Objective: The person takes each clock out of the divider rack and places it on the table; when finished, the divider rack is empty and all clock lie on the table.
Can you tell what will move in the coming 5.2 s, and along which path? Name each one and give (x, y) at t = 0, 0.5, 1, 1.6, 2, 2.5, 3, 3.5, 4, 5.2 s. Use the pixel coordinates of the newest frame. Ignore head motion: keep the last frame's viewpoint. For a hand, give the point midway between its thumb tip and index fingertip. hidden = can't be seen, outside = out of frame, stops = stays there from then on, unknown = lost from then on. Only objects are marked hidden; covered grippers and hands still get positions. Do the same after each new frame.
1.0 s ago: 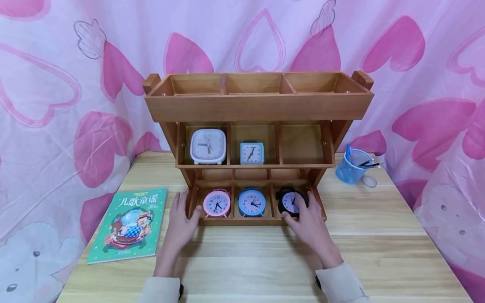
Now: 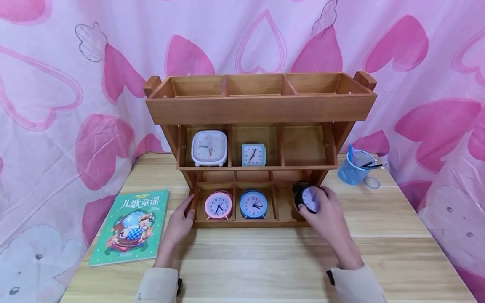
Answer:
black round alarm clock: (308, 199) (345, 203) (346, 204) stops
blue round alarm clock: (254, 204) (254, 204) (254, 204) (254, 204) (254, 202) (252, 201) (287, 202) (366, 203) (384, 211) (385, 215)
right hand: (308, 199) (347, 203) (346, 200) (280, 201) (248, 205) (248, 204) (287, 201) (370, 201) (390, 208) (263, 200)

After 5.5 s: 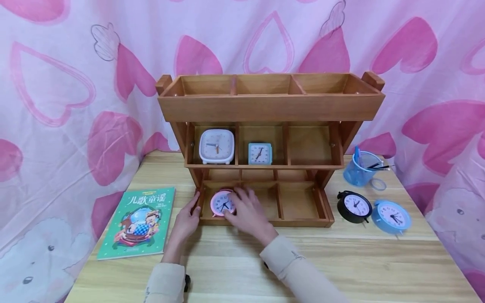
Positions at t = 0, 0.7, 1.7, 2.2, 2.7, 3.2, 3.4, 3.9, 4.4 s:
pink round alarm clock: (224, 203) (223, 202) (301, 209) (361, 241) (360, 240) (367, 243) stops
right hand: (226, 204) (219, 203) (299, 211) (361, 239) (359, 236) (294, 168) (274, 152) (266, 150) (276, 147)

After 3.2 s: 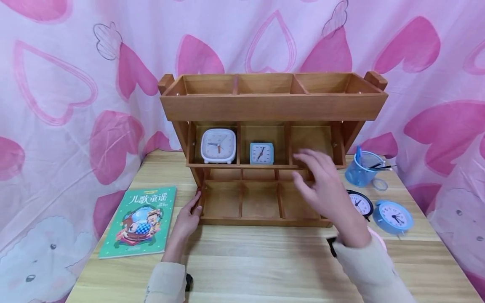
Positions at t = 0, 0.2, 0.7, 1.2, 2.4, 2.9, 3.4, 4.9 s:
small teal square clock: (261, 153) (261, 153) (262, 153) (268, 151) (399, 245) (399, 246) hidden (396, 246)
right hand: (296, 167) (276, 152) (268, 150) (277, 147) (414, 238) (411, 238) (342, 177) (221, 134)

